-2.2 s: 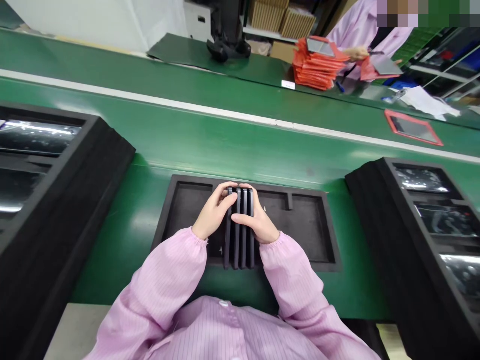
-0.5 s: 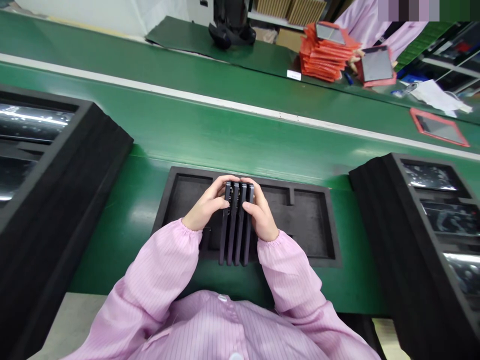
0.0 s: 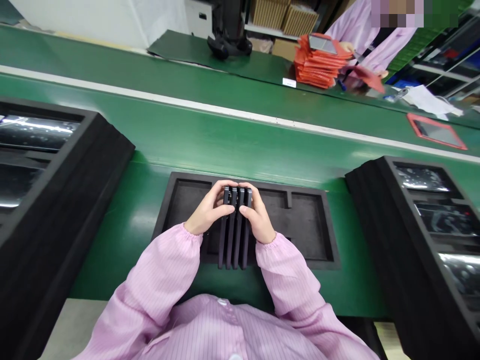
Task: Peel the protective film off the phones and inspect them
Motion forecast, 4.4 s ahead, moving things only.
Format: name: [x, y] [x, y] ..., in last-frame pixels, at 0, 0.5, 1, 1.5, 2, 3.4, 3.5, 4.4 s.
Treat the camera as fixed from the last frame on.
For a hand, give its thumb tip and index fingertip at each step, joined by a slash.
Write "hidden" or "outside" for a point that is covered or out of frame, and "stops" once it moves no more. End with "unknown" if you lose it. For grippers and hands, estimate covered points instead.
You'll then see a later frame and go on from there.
stack of black phones: [235, 227] [234, 229] [235, 229] [234, 228] [234, 230] [236, 247] [236, 247] [236, 242]
left hand: [234, 208]/[235, 186] [230, 214]/[234, 187] [233, 216]/[235, 186] [236, 222]/[235, 186] [229, 228]/[234, 187] [234, 303]/[209, 205] [237, 303]/[213, 206] [241, 290]/[221, 200]
right hand: [238, 206]/[239, 186] [245, 212]/[238, 183] [236, 215]/[239, 185] [236, 221]/[240, 184] [245, 228]/[239, 183] [224, 274]/[241, 215] [224, 273]/[240, 216] [224, 266]/[234, 211]

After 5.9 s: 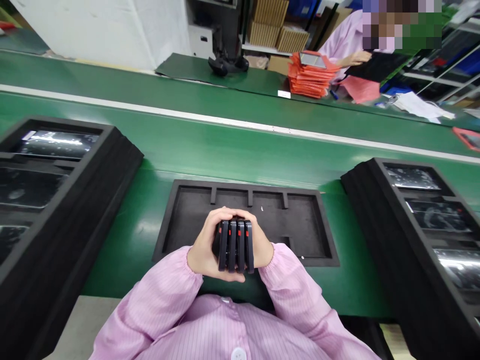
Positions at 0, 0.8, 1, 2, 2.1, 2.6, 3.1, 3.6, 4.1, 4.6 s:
stack of black phones: [236, 246] [233, 223] [232, 225] [238, 213] [234, 222] [228, 222] stops
left hand: [243, 287]/[231, 217] [233, 240]/[239, 228] [234, 259]/[238, 233] [234, 187]/[228, 175] [234, 188]/[229, 177] [231, 191]/[235, 187] [235, 192]/[234, 186] [235, 193]/[234, 184] [236, 195]/[233, 187] [235, 193]/[232, 187]
right hand: [225, 268]/[236, 212] [243, 231]/[237, 209] [241, 239]/[233, 213] unknown

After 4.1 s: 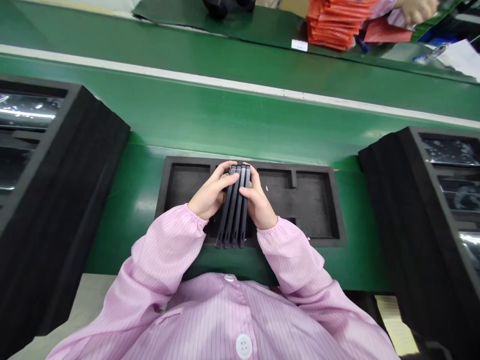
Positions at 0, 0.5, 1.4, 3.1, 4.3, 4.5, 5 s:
stack of black phones: [234, 206] [234, 205] [233, 215] hidden hidden [274, 221] [296, 210]
black phone with white label: hidden hidden hidden [245, 231] [187, 208] stops
black phone with white label: hidden hidden hidden hidden hidden [245, 204] [232, 199]
left hand: [241, 173]/[237, 164] [239, 170]/[235, 164] [232, 183]/[234, 168] [228, 252]/[252, 285] [222, 217]/[210, 178] [256, 219]/[233, 177] [243, 202]/[218, 175]
right hand: [239, 187]/[243, 164] [238, 187]/[242, 164] [239, 204]/[242, 163] unknown

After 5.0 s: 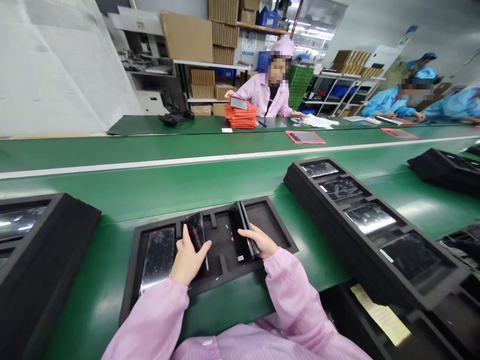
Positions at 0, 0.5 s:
left hand: [207, 241]/[183, 225] [216, 242]/[201, 226]

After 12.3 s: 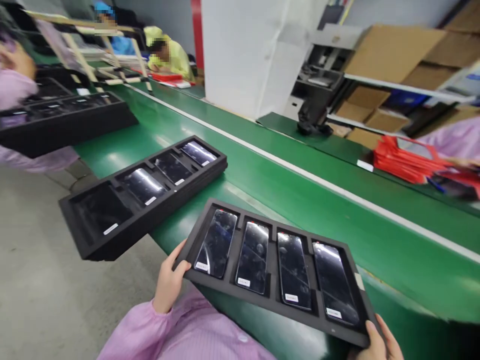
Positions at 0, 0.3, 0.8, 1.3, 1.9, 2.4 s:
black foam tray of four phones: [274, 268] [288, 280] stops
clear protective film: [216, 242] [236, 241] [237, 241] [237, 241] [245, 243] [249, 246]
left hand: [185, 260]/[188, 240] [208, 242]/[212, 230] [242, 198]/[241, 204] [246, 190]/[242, 199] [248, 202]/[251, 204] [249, 202]/[246, 209]
right hand: [365, 318]/[384, 312] outside [255, 232]/[256, 225] [244, 220]/[246, 216] [265, 227]/[260, 231] [260, 222]/[264, 230]

